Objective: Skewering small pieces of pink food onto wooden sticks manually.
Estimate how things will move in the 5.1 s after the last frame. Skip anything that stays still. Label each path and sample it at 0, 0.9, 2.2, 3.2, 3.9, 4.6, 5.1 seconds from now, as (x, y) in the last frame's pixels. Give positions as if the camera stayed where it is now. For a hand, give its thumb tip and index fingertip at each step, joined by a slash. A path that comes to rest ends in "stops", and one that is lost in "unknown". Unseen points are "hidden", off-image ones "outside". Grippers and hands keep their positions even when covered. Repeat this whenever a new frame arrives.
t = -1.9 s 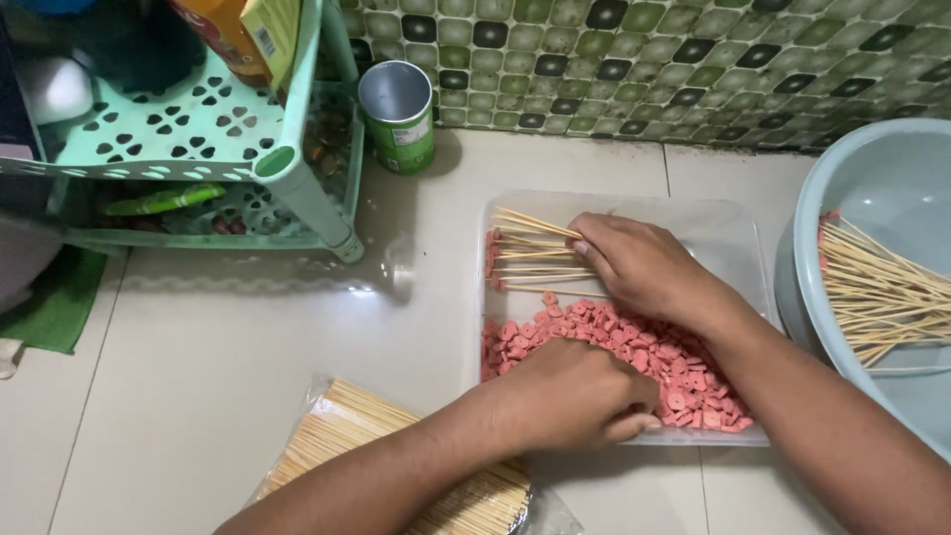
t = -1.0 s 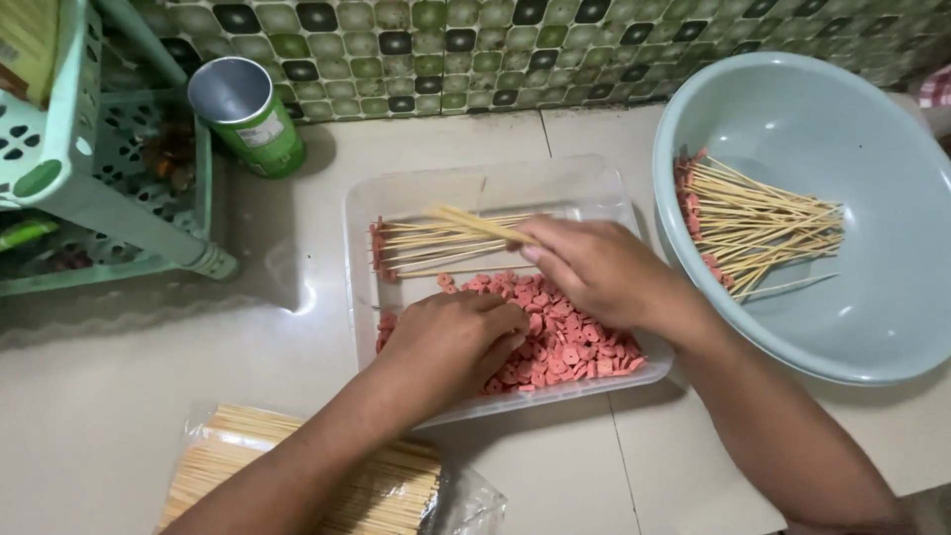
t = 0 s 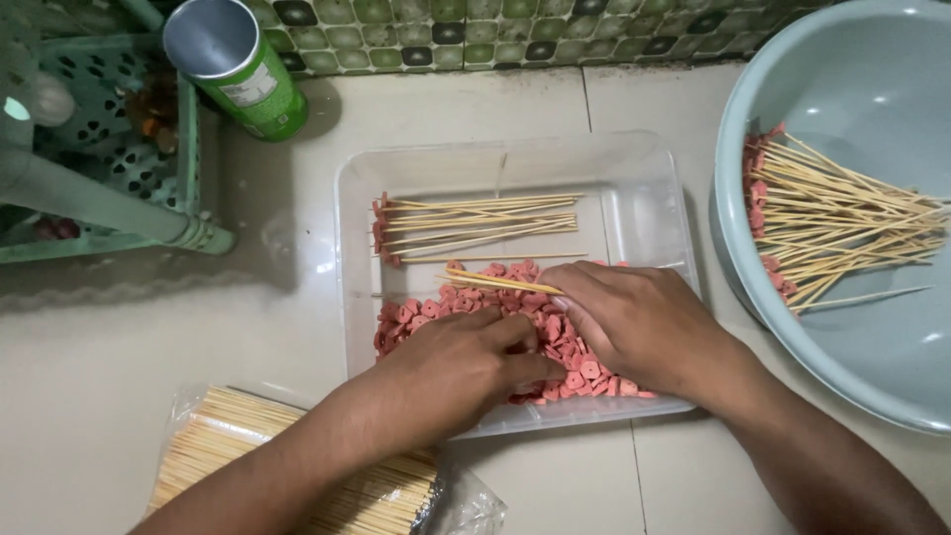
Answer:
bunch of wooden skewers: (514, 282) (507, 284) (609, 230) (594, 246) (594, 244) (590, 244) (481, 212)
small pink food slice: hidden hidden (463, 220) (469, 222) (491, 227) (490, 216) (396, 224)
left hand: (515, 390)/(551, 373) (508, 401)/(537, 382) (449, 238)/(474, 205) (457, 241)/(482, 208) (485, 244)/(496, 207) (422, 242)/(423, 202) (542, 410)/(532, 388)
right hand: (574, 305)/(551, 277) (560, 304)/(544, 288) (611, 259)/(608, 240) (604, 276)/(604, 267) (608, 278)/(607, 273) (601, 278)/(601, 262) (528, 239)/(513, 220)

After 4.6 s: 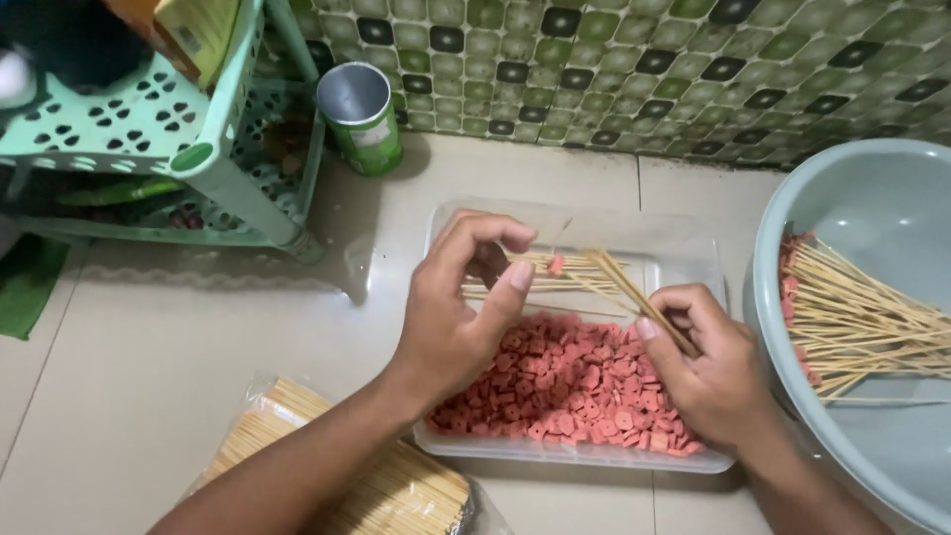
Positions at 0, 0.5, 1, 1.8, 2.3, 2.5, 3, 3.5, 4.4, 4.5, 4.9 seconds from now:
bunch of wooden skewers: (639, 299) (551, 260) (512, 230) (511, 216) (562, 327) (565, 325) (581, 302) (610, 294) (643, 312) stops
small pink food slice: (556, 265) (476, 260) hidden hidden hidden hidden hidden hidden hidden hidden hidden
left hand: (527, 269)/(529, 241) (588, 433)/(578, 415) (587, 438)/(583, 417) (570, 405)/(574, 390) (555, 394)/(569, 379) (557, 401)/(570, 388) (554, 414)/(567, 403) (556, 416)/(565, 411) (526, 266)/(546, 238) (528, 266)/(547, 239) (538, 278)/(553, 247)
right hand: (646, 329)/(647, 315) (589, 287)/(575, 271) (544, 251)/(535, 241) (554, 244)/(544, 236) (602, 351)/(583, 340) (607, 349)/(585, 338) (621, 338)/(596, 318) (629, 335)/(619, 313) (637, 349)/(641, 330) stops

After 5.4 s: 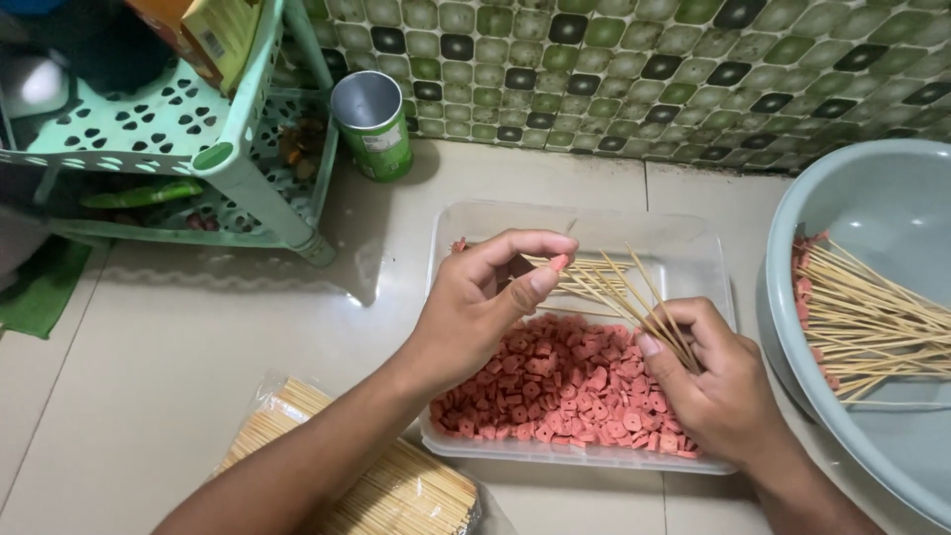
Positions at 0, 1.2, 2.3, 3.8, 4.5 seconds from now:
bunch of wooden skewers: (654, 312) (645, 300) (527, 267) (523, 267) (579, 260)
left hand: (559, 279)/(573, 251) (592, 376)/(569, 368) (589, 443)/(581, 430) (589, 436)/(585, 427) (553, 322)/(544, 321)
right hand: (648, 349)/(650, 330) (651, 340)/(649, 322) (557, 291)/(572, 294) (553, 283)/(557, 295) (617, 294)/(604, 299)

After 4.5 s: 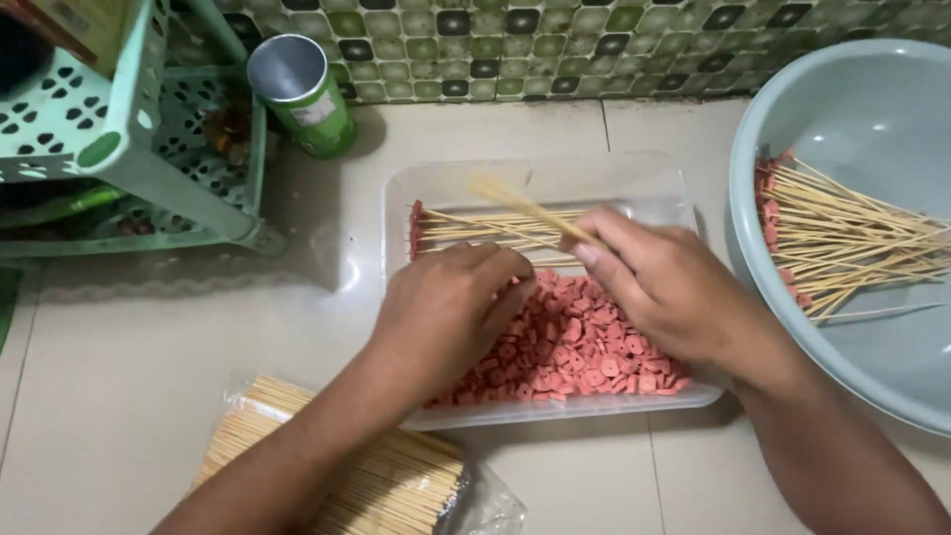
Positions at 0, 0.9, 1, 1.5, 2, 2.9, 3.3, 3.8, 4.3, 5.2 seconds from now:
bunch of wooden skewers: (542, 214) (573, 242) (574, 242) (576, 240) (606, 228) (616, 255) (611, 256) (598, 224) (513, 233) (486, 228)
small pink food slice: hidden hidden hidden hidden (543, 270) (503, 212) (504, 225) (506, 216) (448, 271) hidden
left hand: (522, 283)/(514, 283) (481, 284)/(495, 263) (480, 281)/(490, 267) (483, 276)/(491, 260) (540, 291)/(538, 268) (498, 237)/(507, 198) (502, 249)/(508, 212) (584, 388)/(577, 365) (572, 415)/(565, 389) (580, 412)/(569, 385)
right hand: (585, 245)/(574, 252) (613, 279)/(598, 262) (613, 279)/(599, 261) (616, 283)/(602, 261) (622, 268)/(608, 236) (622, 286)/(626, 265) (618, 287)/(621, 268) (615, 262)/(599, 253) (571, 263)/(558, 250) (517, 249)/(512, 245)

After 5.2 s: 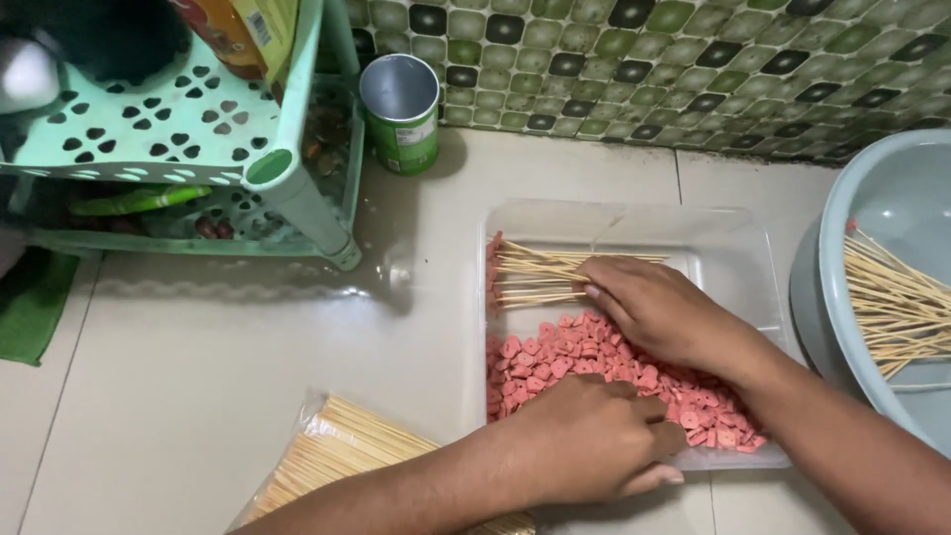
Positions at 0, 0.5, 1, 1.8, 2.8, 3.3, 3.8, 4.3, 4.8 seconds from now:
bunch of wooden skewers: (557, 267) (562, 262) (640, 269) (632, 296) (668, 289) (692, 280) (692, 274) (686, 269) (683, 303)
small pink food slice: hidden hidden hidden hidden hidden hidden hidden (632, 296) (615, 274)
left hand: (671, 469)/(652, 438) (678, 483)/(661, 449) (620, 402)/(623, 386) (616, 396)/(620, 380) (663, 407)/(677, 393) (707, 423)/(734, 412) (723, 435)/(723, 416) (627, 314)/(613, 302) (610, 295)/(607, 259)
right hand: (591, 293)/(582, 287) (604, 285)/(593, 279) (692, 301)/(657, 286) (689, 333)/(658, 318) (705, 327)/(682, 317) (715, 316)/(696, 308) (724, 319)/(699, 302) (713, 319)/(704, 292) (706, 337)/(699, 318)

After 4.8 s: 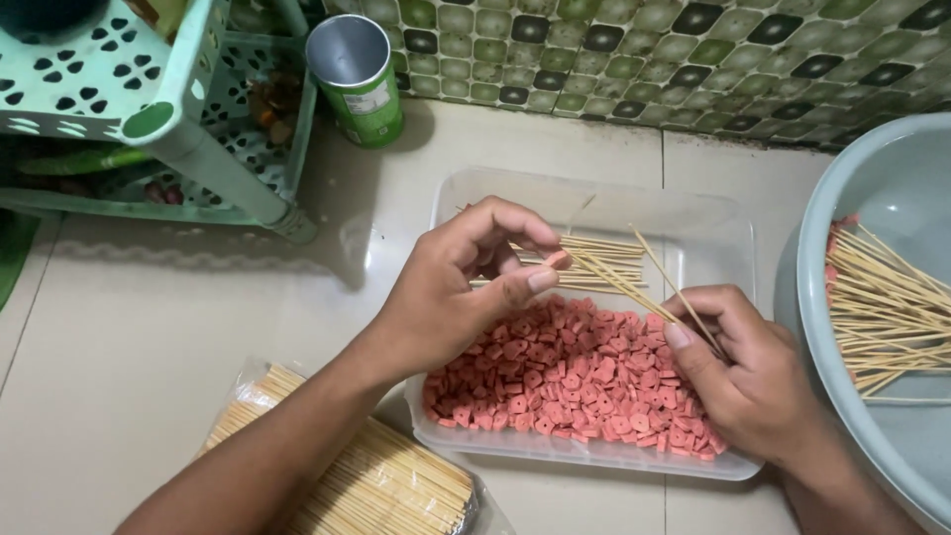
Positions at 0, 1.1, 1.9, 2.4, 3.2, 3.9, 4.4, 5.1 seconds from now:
bunch of wooden skewers: (654, 297) (653, 310) (657, 308) (649, 296) (544, 202) (521, 214) (516, 214) (522, 225)
left hand: (549, 283)/(550, 243) (551, 299)/(561, 260) (542, 276)/(541, 275) (596, 428)/(610, 416) (592, 440)/(597, 421) (589, 433)/(584, 416) (590, 435)/(579, 421) (583, 428)/(572, 415)
right hand: (674, 337)/(670, 315) (668, 343)/(667, 321) (666, 342)/(668, 320) (667, 333)/(660, 309) (588, 230)/(574, 215) (562, 229)/(549, 215) (562, 227)/(549, 208) (563, 244)/(562, 233)

